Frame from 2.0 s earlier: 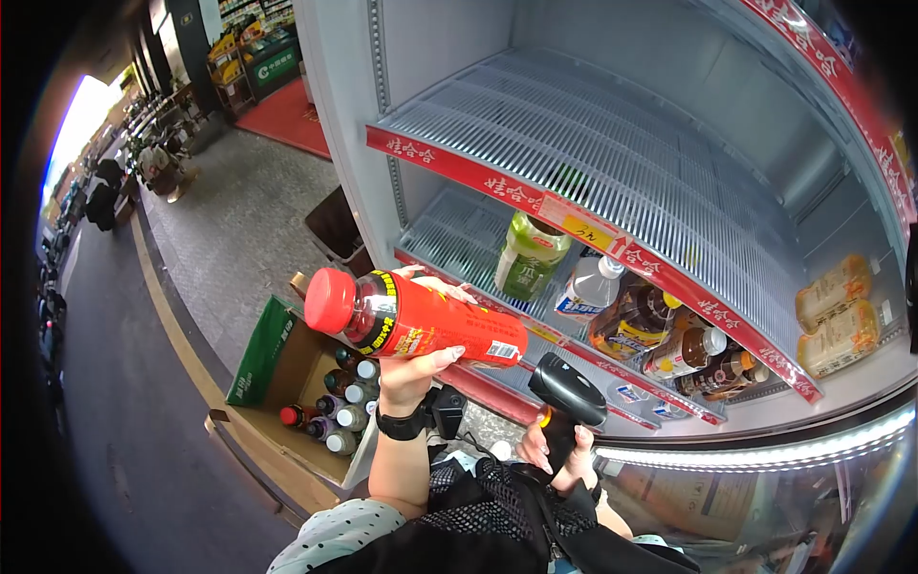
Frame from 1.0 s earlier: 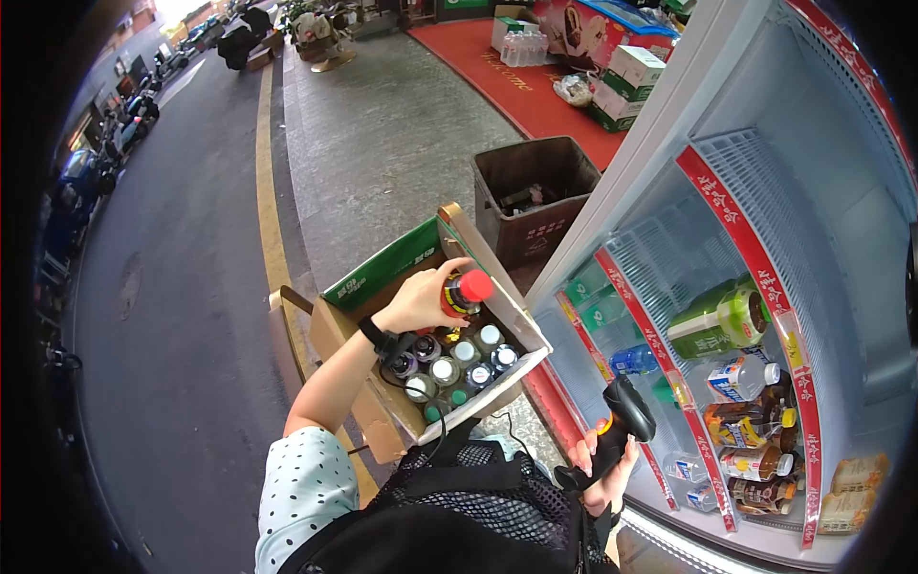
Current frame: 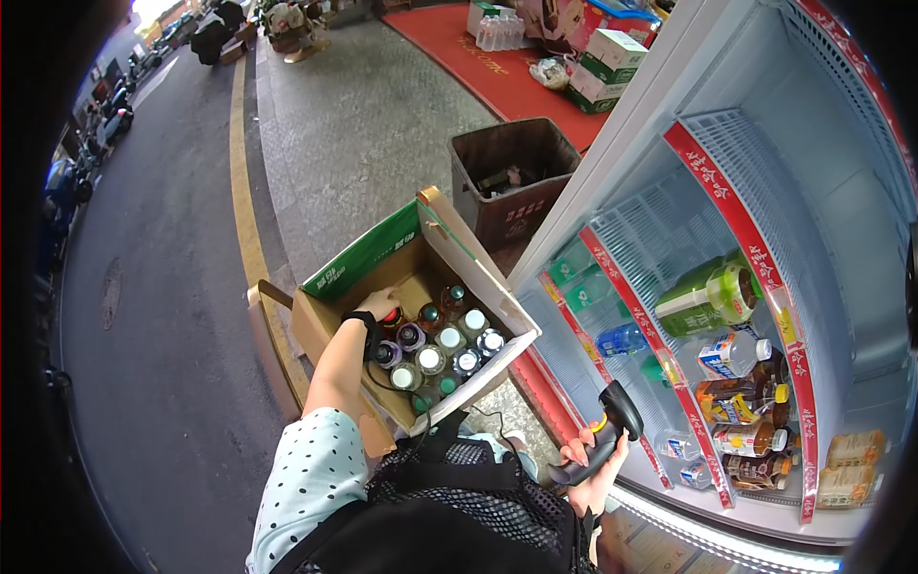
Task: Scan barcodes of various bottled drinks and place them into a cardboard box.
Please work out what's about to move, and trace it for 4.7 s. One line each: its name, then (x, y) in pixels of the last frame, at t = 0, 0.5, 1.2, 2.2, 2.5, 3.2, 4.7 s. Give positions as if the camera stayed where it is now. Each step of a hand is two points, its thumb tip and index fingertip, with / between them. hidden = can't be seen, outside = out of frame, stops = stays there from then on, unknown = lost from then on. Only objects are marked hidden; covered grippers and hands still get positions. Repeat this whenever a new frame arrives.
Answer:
red-labelled bottle with red cap: (390, 316) hidden hidden hidden (725, 528) (725, 528) hidden
black handheld barcode scanner: (612, 426) (654, 442) (716, 514) (714, 538) (717, 538) (709, 525) (628, 402)
yellow drink bottle with white cap: (849, 486) (849, 486) (849, 486) (826, 508) (788, 484) (761, 458) (440, 273)
left hand: (397, 300)/(394, 290) (441, 286)/(436, 280) (833, 507)/(856, 467) (807, 536)/(851, 477) (778, 496)/(805, 460) (753, 479)/(774, 435) (460, 290)/(440, 251)
right hand: (625, 427)/(596, 426) (656, 450)/(635, 447) (714, 520)/(708, 509) (709, 549)/(708, 533) (708, 551)/(710, 525) (693, 544)/(701, 526) (625, 427)/(615, 409)

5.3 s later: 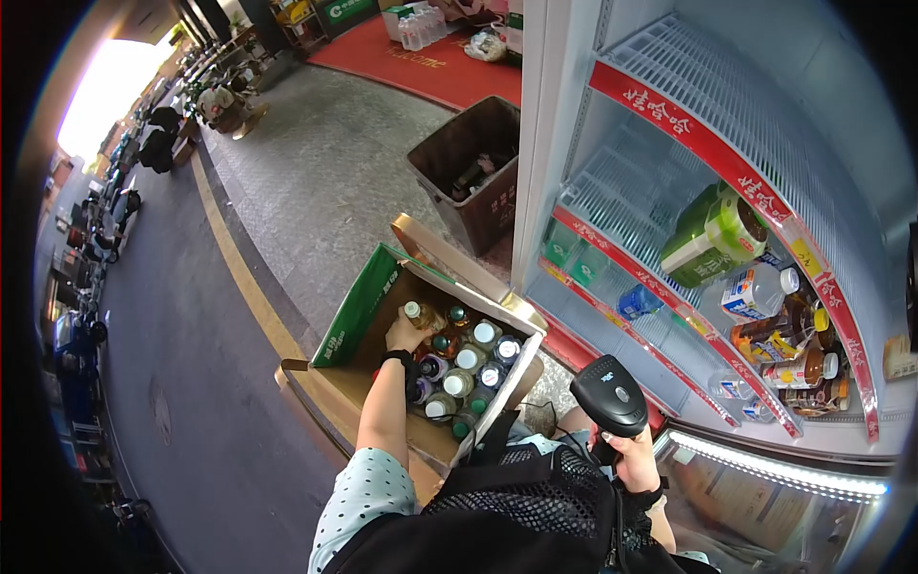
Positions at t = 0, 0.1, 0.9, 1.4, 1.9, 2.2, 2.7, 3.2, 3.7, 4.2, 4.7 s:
black handheld barcode scanner: (610, 403) (606, 404) (700, 417) (776, 465) (781, 482) (784, 478) (790, 486) (795, 476) (771, 468) (715, 405) (645, 375)
yellow drink bottle with white cap: (901, 356) (901, 356) (901, 356) (901, 356) hidden hidden hidden hidden (757, 361) (624, 320) (413, 301)
left hand: (431, 329)/(407, 305) (429, 337)/(411, 310) (489, 294)/(485, 269) (866, 427)/(888, 413) unknown
right hand: (603, 435)/(599, 421) (597, 436)/(594, 424) (701, 439)/(691, 427) (767, 480)/(763, 470) (772, 494)/(770, 486) (778, 489)/(776, 477) (778, 502)/(777, 488) (790, 491)/(787, 472) (763, 506)/(750, 457) (724, 437)/(686, 416) (649, 404)/(630, 379)

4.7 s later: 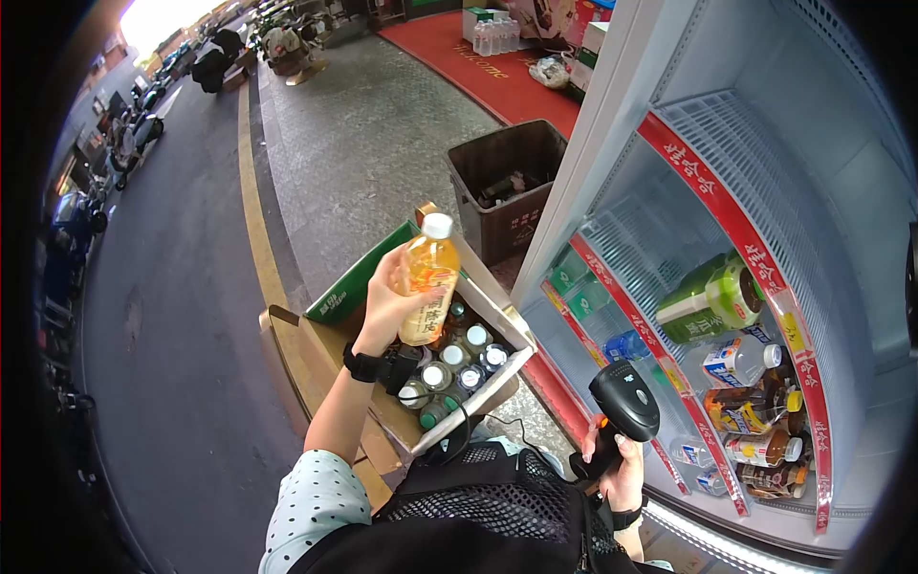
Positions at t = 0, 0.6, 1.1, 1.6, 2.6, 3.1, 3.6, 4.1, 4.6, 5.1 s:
black handheld barcode scanner: (621, 409) (597, 395) (575, 385) (581, 389) (589, 388) (615, 398) (694, 466) (725, 536) (739, 546) (737, 558)
yellow drink bottle with white cap: (427, 283) (415, 276) (439, 299) (429, 289) (437, 297) (405, 278) (629, 426) (780, 476) hidden hidden
left hand: (438, 292)/(413, 245) (433, 288)/(409, 270) (443, 315)/(422, 283) (391, 256)/(390, 248) (447, 297)/(427, 280) (375, 261)/(367, 242) (511, 394)/(563, 397) (771, 476)/(790, 474) unknown
right hand: (618, 436)/(605, 411) (594, 412)/(581, 401) (575, 399)/(564, 393) (581, 403)/(572, 394) (592, 402)/(580, 389) (622, 411)/(601, 402) (681, 500)/(674, 463) (709, 560)/(732, 527) (717, 568)/(742, 542) (720, 572)/(735, 554)

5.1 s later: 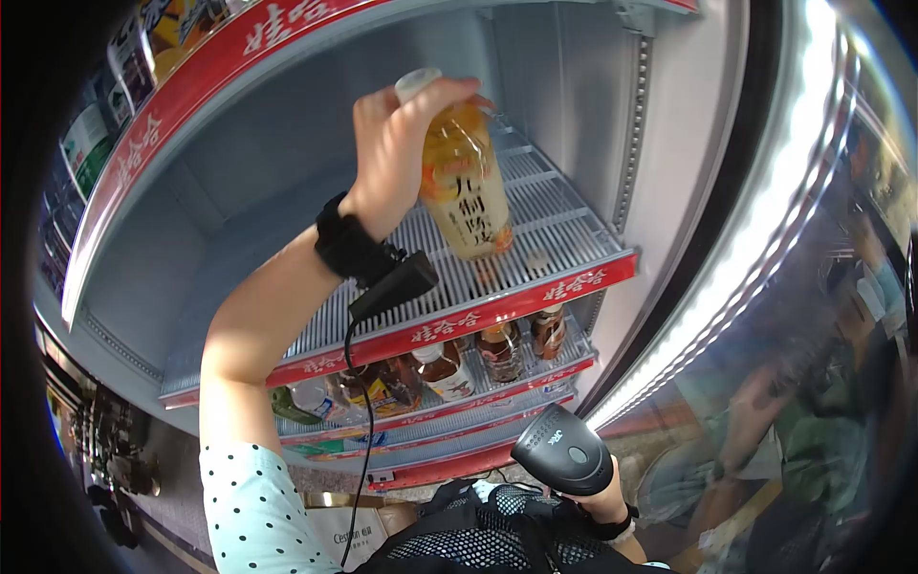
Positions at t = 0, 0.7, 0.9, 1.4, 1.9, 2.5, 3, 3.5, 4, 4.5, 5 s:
black handheld barcode scanner: (562, 452) (556, 442) (541, 441) (429, 459) (334, 485) (304, 493) (300, 512) (305, 508) (331, 493) (433, 479) (480, 488)
yellow drink bottle with white cap: (299, 549) (299, 549) (299, 549) (299, 549) (299, 549) (299, 549) (295, 542) (277, 544) (191, 544) (203, 504) (300, 483)
yellow drink bottle with white cap: (459, 169) (498, 144) (509, 147) stops
left hand: (457, 83)/(472, 94) (523, 76)/(506, 77) (445, 159)/(420, 113) (266, 447)/(251, 432) (290, 538)/(281, 538) (309, 550)/(293, 551) (303, 538)/(290, 533) (275, 541)/(266, 541) (174, 556)/(175, 548) (163, 519)/(162, 496) (249, 484)/(245, 448)
right hand: (551, 491)/(556, 450) (548, 480)/(547, 452) (534, 480)/(530, 452) (440, 486)/(433, 470) (339, 502)/(340, 493) (306, 506)/(311, 503) (303, 524)/(308, 522) (311, 522)/(310, 518) (337, 504)/(337, 502) (432, 523)/(416, 495) (478, 520)/(469, 493)

